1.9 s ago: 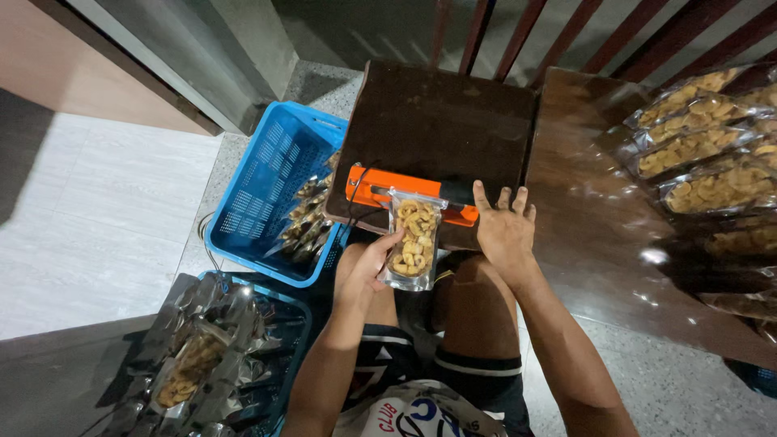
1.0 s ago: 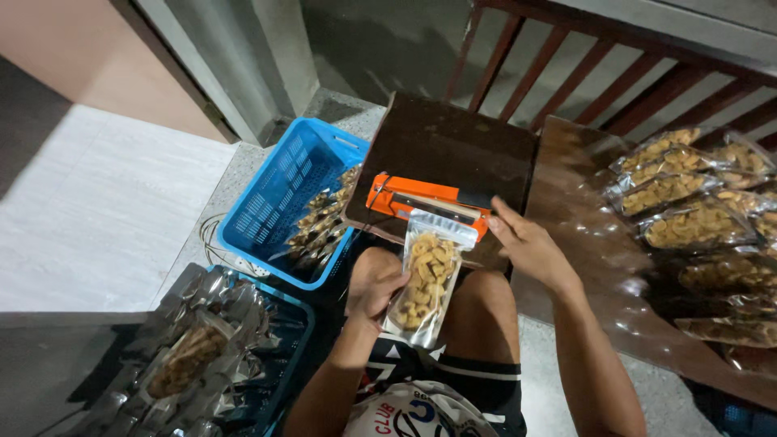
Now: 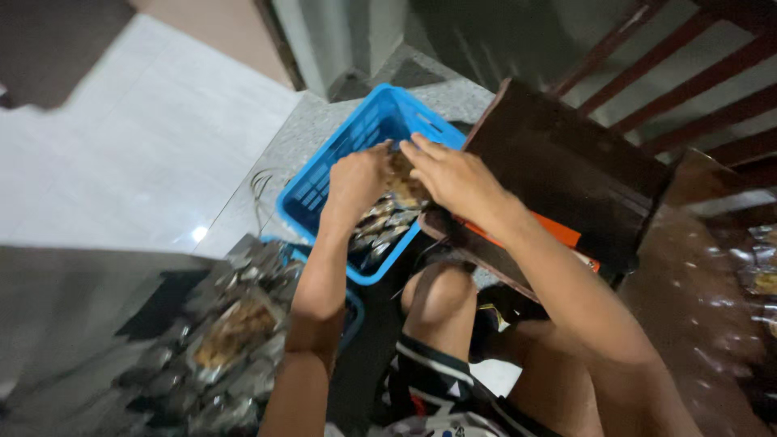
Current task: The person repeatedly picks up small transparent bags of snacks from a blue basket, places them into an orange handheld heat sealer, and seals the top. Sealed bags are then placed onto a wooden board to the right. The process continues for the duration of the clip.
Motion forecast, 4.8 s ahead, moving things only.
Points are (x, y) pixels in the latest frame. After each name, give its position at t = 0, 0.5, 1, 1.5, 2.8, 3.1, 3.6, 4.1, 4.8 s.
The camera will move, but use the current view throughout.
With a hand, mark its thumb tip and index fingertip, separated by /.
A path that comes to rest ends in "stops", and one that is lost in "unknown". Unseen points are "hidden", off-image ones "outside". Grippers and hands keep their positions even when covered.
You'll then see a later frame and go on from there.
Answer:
clear snack bag: (401, 176) (406, 144) hidden hidden hidden hidden hidden hidden hidden
clear snack bag: outside outside outside outside (530, 289) (528, 287) (524, 285) (523, 286) (521, 309)
left hand: (384, 160)/(390, 146) (402, 149)/(407, 127) (417, 142)/(414, 133) (677, 260)/(685, 254) (539, 294)/(538, 290) (537, 290)/(537, 287) (529, 287)/(527, 287) (526, 289)/(524, 288) (515, 316)/(525, 314)
right hand: (414, 173)/(405, 144) (560, 211)/(558, 183) outside/(775, 311) outside (643, 306)/(652, 266) (642, 309)/(649, 269) (640, 307)/(644, 267) (640, 309)/(643, 268) (659, 310)/(671, 266)

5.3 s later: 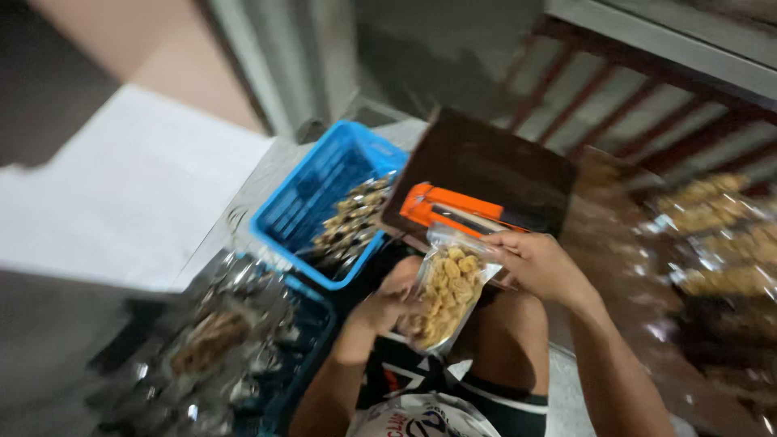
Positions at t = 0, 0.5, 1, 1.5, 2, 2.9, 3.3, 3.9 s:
orange heat sealer: (461, 215) (461, 215) (461, 215) (461, 215) (461, 215) (481, 216) stops
clear snack bag: (449, 291) (360, 159) (368, 148) (388, 150) hidden hidden hidden hidden
clear snack bag: (726, 280) hidden hidden hidden (707, 292) (466, 261) stops
left hand: (431, 310)/(445, 277) (355, 153)/(351, 139) (363, 138)/(368, 131) (380, 136)/(376, 133) (524, 239)/(531, 212) (476, 259)/(478, 257) (477, 255)/(483, 253) (473, 261)/(478, 255)
right hand: (483, 251)/(475, 241) (394, 155)/(382, 133) (554, 197)/(552, 178) (730, 250)/(738, 230) outside (577, 252)/(570, 211) (570, 255)/(566, 218) (565, 255)/(558, 223)

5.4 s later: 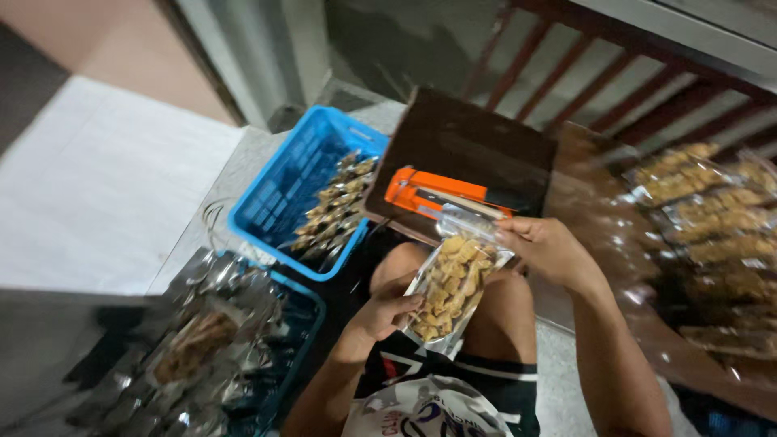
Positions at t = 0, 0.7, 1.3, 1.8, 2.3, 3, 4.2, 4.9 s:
orange heat sealer: (449, 203) (449, 203) (449, 203) (449, 203) (449, 203) (449, 203) (461, 189) (458, 193)
clear snack bag: (452, 282) (303, 175) (296, 211) hidden hidden hidden hidden hidden
clear snack bag: (728, 340) hidden hidden hidden hidden (735, 304) (454, 232) (454, 234)
left hand: (418, 299)/(434, 278) (291, 182)/(301, 161) (282, 198)/(283, 205) (302, 178)/(299, 183) (602, 217)/(603, 204) (755, 302)/(761, 279) (460, 207)/(477, 214) (463, 204)/(479, 211)
right hand: (497, 234)/(487, 226) (316, 175)/(301, 156) (326, 218)/(313, 202) (365, 221)/(355, 198) (585, 245)/(604, 212) outside (547, 215)/(547, 177) (540, 219)/(538, 187)

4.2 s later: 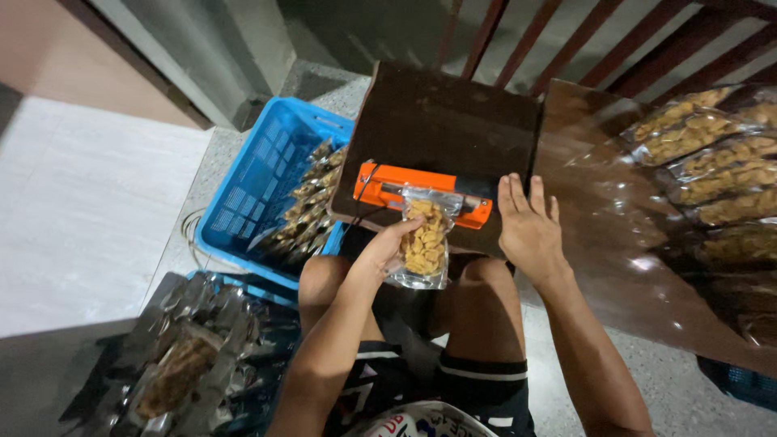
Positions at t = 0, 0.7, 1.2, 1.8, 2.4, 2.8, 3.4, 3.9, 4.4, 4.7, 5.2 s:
clear snack bag: (424, 239) (424, 239) (422, 238) (420, 239) (434, 261) (424, 305) (290, 219) (250, 190) (244, 190) (260, 212) hidden
left hand: (420, 219)/(439, 222) (421, 216)/(441, 220) (418, 218)/(435, 219) (417, 220)/(435, 224) (431, 243)/(444, 245) (409, 288)/(421, 286) (279, 212)/(271, 172) (248, 187)/(247, 172) (230, 185)/(230, 176) (266, 197)/(266, 189) (279, 176)/(283, 176)
right hand: (511, 221)/(505, 179) (506, 222)/(501, 188) (504, 220)/(498, 188) (500, 224)/(496, 189) (526, 230)/(517, 187) (479, 256)/(466, 237) (295, 202)/(283, 193) (274, 198)/(250, 178) (280, 225)/(263, 211) (287, 234)/(265, 221) (501, 159)/(497, 144)

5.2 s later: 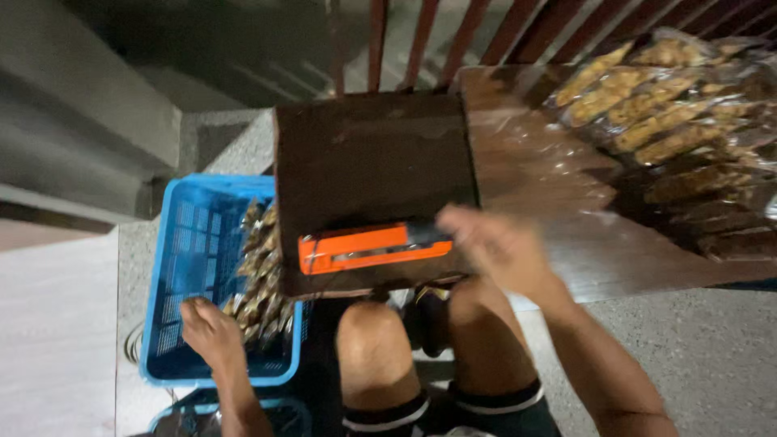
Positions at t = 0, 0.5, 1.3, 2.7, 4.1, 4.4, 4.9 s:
clear snack bag: (603, 97) (600, 99) (464, 329) (393, 294) (411, 369) (391, 372) (402, 292)
left hand: (207, 301)/(213, 296) (546, 244)/(546, 224) (481, 368)/(454, 296) (388, 294)/(395, 280) (395, 413)/(409, 362) (364, 410)/(386, 372) (394, 300)/(404, 286)
right hand: (456, 235)/(445, 217) (632, 87)/(634, 58) (493, 291)/(477, 275) (463, 256)/(450, 224) (429, 317)/(415, 298) (396, 313)/(388, 302) (467, 260)/(446, 219)

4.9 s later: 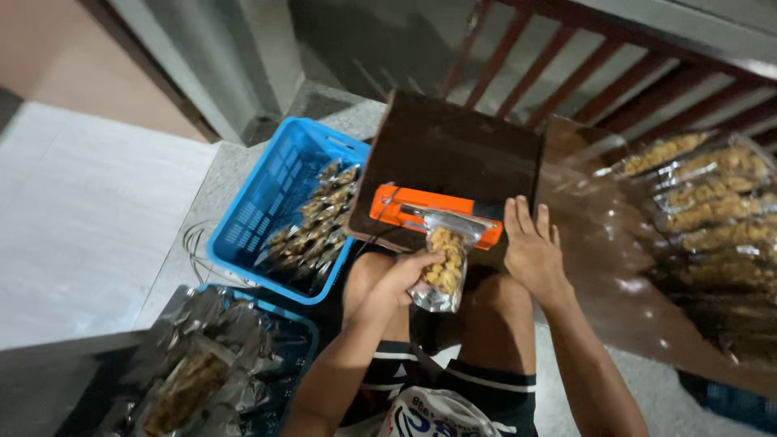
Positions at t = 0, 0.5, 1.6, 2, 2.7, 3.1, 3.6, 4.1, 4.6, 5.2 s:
clear snack bag: (443, 261) (447, 259) (447, 259) (441, 287) (285, 209) (268, 182) (274, 213) hidden hidden hidden
clear snack bag: hidden hidden hidden hidden hidden hidden hidden hidden outside (736, 299)
left hand: (440, 256)/(449, 253) (445, 248)/(453, 243) (446, 250)/(450, 246) (434, 293)/(434, 272) (277, 218)/(267, 175) (259, 187)/(257, 169) (279, 200)/(272, 196) (494, 203)/(496, 178) (737, 301)/(750, 277) (712, 318)/(734, 269)
right hand: (516, 243)/(512, 202) (513, 243)/(511, 209) (509, 243)/(509, 212) (500, 242)/(514, 204) (291, 202)/(289, 195) (302, 205)/(292, 187) (356, 242)/(341, 222) (530, 233)/(535, 200) (760, 320)/(773, 274) (766, 314)/(765, 301)

